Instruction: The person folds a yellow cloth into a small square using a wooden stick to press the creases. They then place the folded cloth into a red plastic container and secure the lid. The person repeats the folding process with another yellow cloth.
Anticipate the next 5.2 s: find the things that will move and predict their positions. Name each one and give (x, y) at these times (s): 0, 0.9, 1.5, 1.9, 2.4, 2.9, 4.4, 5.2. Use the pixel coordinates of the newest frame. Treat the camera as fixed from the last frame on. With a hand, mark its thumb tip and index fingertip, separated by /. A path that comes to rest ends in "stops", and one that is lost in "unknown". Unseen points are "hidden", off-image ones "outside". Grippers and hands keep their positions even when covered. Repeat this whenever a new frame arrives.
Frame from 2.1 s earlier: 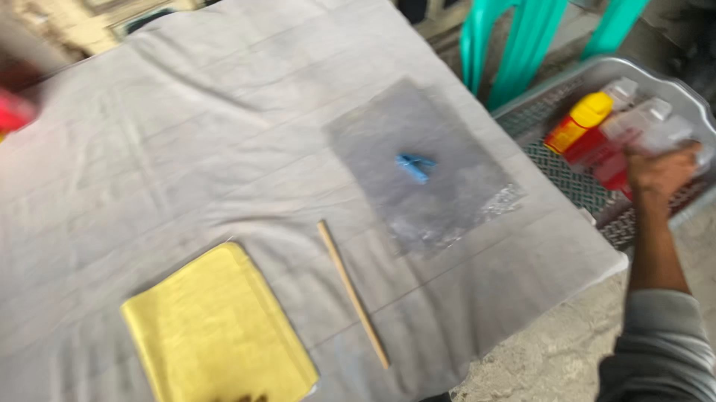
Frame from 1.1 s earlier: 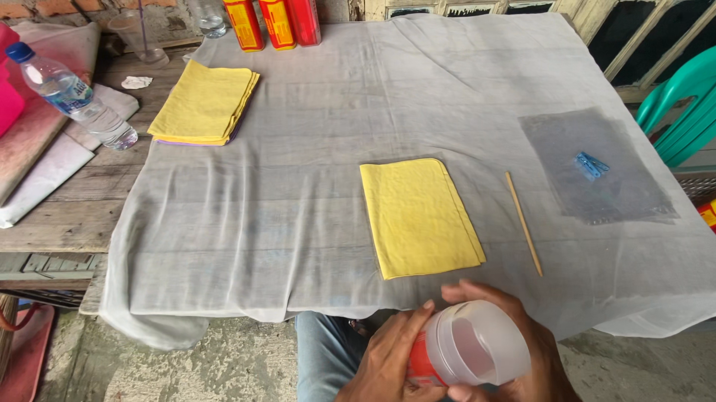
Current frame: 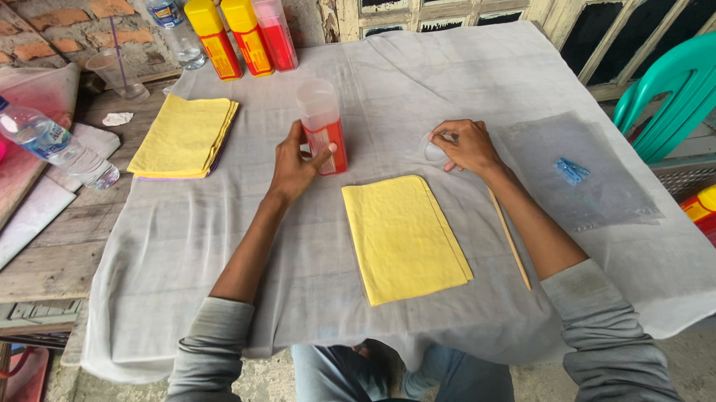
left hand: (336, 148)/(314, 125) (317, 147)/(286, 116) (358, 210)/(364, 179) (367, 204)/(367, 177) (363, 197)/(367, 185) (361, 200)/(366, 190) (364, 293)/(366, 285) (378, 288)/(382, 283)
right hand: (437, 140)/(432, 138) (430, 148)/(424, 142) (413, 186)/(401, 175) (423, 198)/(414, 186) (424, 191)/(423, 182) (424, 189)/(422, 183) (451, 279)/(445, 277) (454, 282)/(449, 276)

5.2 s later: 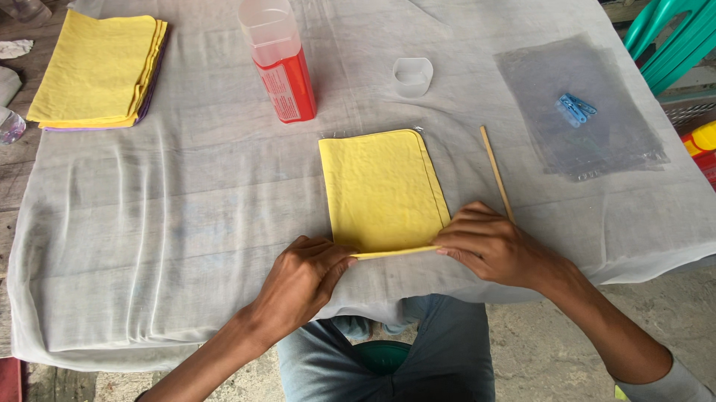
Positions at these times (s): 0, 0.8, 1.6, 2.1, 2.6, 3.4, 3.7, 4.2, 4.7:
wooden stick: (497, 175) (497, 175) (497, 175) (518, 192) (395, 279) (431, 253) (466, 248) (502, 193) (483, 153)
left hand: (351, 261)/(356, 253) (328, 244)/(345, 227) (359, 289)/(357, 243) (377, 295)/(360, 244) (383, 288)/(363, 244) (374, 284)/(362, 243) (370, 278)/(363, 243) (349, 257)/(356, 243) (353, 258)/(353, 248)
right hand: (438, 250)/(433, 244) (430, 223)/(435, 206) (444, 221)/(474, 195) (538, 207)/(538, 203) (429, 300)/(419, 269) (461, 302)/(443, 263) (492, 283)/(478, 252) (507, 221)/(502, 208) (432, 243)/(428, 236)

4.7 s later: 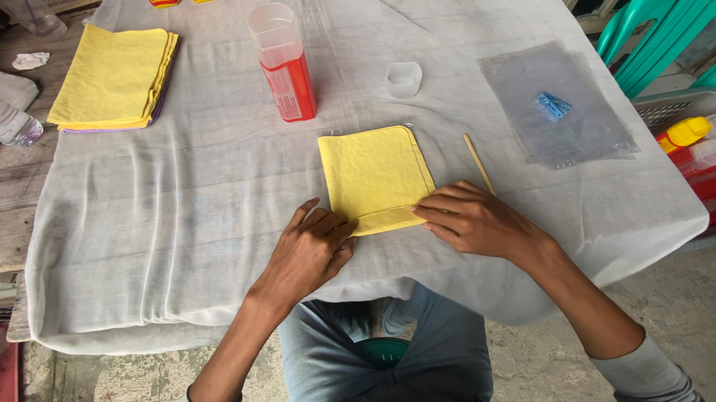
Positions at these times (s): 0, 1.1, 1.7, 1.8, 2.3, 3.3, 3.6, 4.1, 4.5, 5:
yellow cloth with clear plastic backing: (376, 181) (371, 171) stops
wooden stick: (488, 183) (488, 183) (488, 183) (488, 183) (485, 178) (363, 223) (401, 216) (430, 211) (464, 201) (475, 174)
left hand: (353, 242)/(353, 233) (330, 202)/(328, 192) (335, 217)/(338, 223) (337, 223)/(341, 221) (343, 237)/(344, 219) (344, 250)/(341, 205) (340, 249)/(341, 203) (338, 251)/(341, 205) (338, 255)/(340, 206) (338, 220)/(339, 210)
right hand: (424, 222)/(421, 217) (415, 183)/(411, 173) (412, 187)/(419, 181) (416, 187)/(420, 182) (493, 191)/(501, 192) (401, 263)/(374, 230) (432, 264)/(410, 223) (455, 256)/(438, 217) (487, 238)/(475, 209) (475, 195)/(478, 178)

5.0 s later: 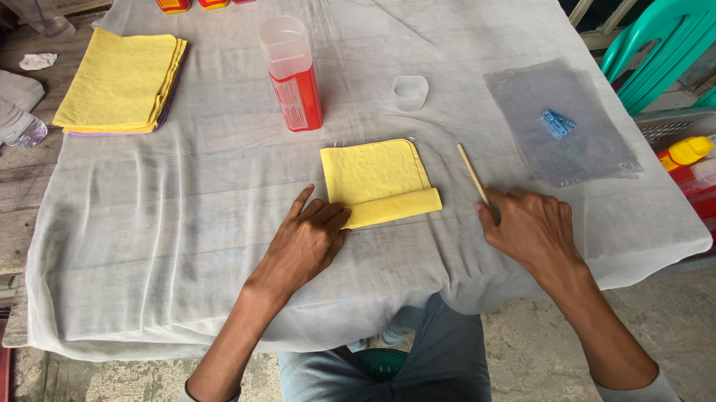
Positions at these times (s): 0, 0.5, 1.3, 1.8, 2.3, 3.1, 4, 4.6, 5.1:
yellow cloth with clear plastic backing: (378, 183) (376, 180) (368, 173) (369, 174) (368, 172) (368, 173) (368, 175) (367, 165) (364, 158)
wooden stick: (481, 191) (484, 198) (482, 194) (481, 193) (388, 219) (409, 207) (461, 185) (475, 202) (475, 202)
left hand: (343, 232)/(344, 222) (338, 215)/(337, 217) (333, 203)/(336, 207) (340, 233)/(341, 197) (340, 232)/(343, 193) (347, 242)/(341, 194) (321, 217)/(339, 199) (312, 182)/(326, 168) (318, 162)/(309, 146)
right hand: (481, 212)/(483, 195) (420, 209)/(409, 201) (411, 178)/(421, 164) (483, 218)/(499, 216) (410, 240)/(406, 242) (436, 247)/(417, 220) (468, 205)/(468, 191) (411, 168)/(406, 165) (407, 151)/(403, 141)

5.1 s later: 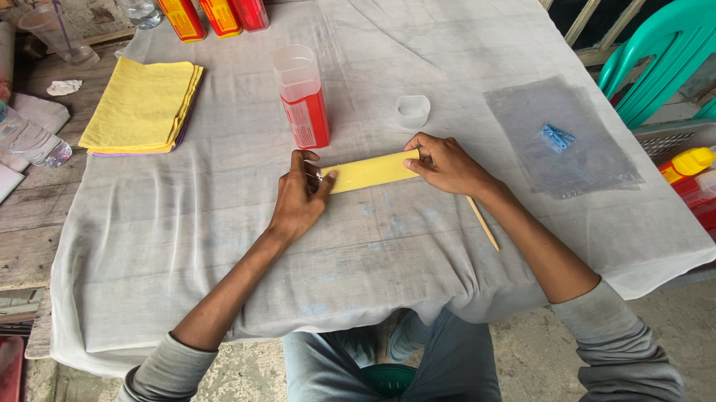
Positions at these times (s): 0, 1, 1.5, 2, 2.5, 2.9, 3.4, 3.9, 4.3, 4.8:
yellow cloth with clear plastic backing: (370, 172) (369, 169) (372, 168) (374, 166) (372, 166) (372, 166) (373, 167) (372, 166) (371, 156) (375, 160)
wooden stick: (474, 207) (474, 207) (474, 207) (482, 185) (365, 182) (385, 183) (426, 182) (450, 180) (444, 184) (444, 184)
left hand: (326, 177)/(318, 162) (347, 196)/(361, 172) (361, 211)/(359, 171) (360, 211)/(359, 170) (360, 212)/(358, 171) (360, 217)/(358, 170) (359, 213)/(359, 172) (349, 189)/(358, 160) (336, 171)/(350, 154) (337, 167)/(340, 149)
right hand: (411, 165)/(407, 155) (395, 182)/(376, 160) (396, 200)/(387, 157) (494, 208)/(503, 212) (385, 222)/(377, 192) (411, 228)/(399, 190) (444, 230)/(435, 194) (449, 198)/(453, 181) (397, 176)/(388, 130) (401, 157)/(397, 141)

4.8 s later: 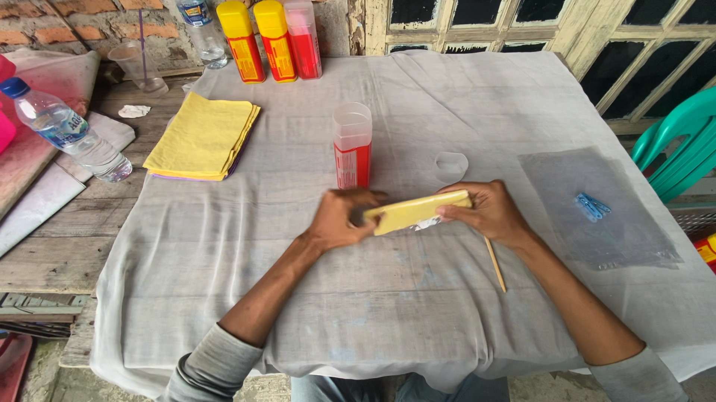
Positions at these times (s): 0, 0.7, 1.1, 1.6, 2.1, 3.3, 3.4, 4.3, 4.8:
red and clear plastic container: (352, 146) (357, 163) (364, 167) (376, 183) (382, 176) (387, 177) (387, 176) (389, 182) (392, 190)
translucent plastic lid: (451, 168) (451, 168) (451, 168) (451, 168) (451, 168) (436, 121) (428, 125) (398, 142) (404, 156)
yellow cloth with clear plastic backing: (416, 212) (407, 151) (412, 188) (394, 193) (385, 172) (390, 166) (389, 162) (386, 168) (390, 176)
left hand: (379, 215)/(384, 198) (371, 180)/(351, 140) (374, 184)/(359, 150) (384, 194)/(380, 165) (392, 200)/(373, 159) (393, 201)/(376, 157) (393, 199)/(377, 153) (397, 195)/(372, 130) (398, 199)/(394, 151)
right hand: (441, 212)/(438, 196) (446, 159)/(434, 165) (452, 195)/(436, 202) (402, 206)/(383, 166) (447, 176)/(444, 139) (456, 122)/(435, 89) (451, 118)/(423, 92) (430, 105)/(390, 116) (395, 186)/(393, 134)

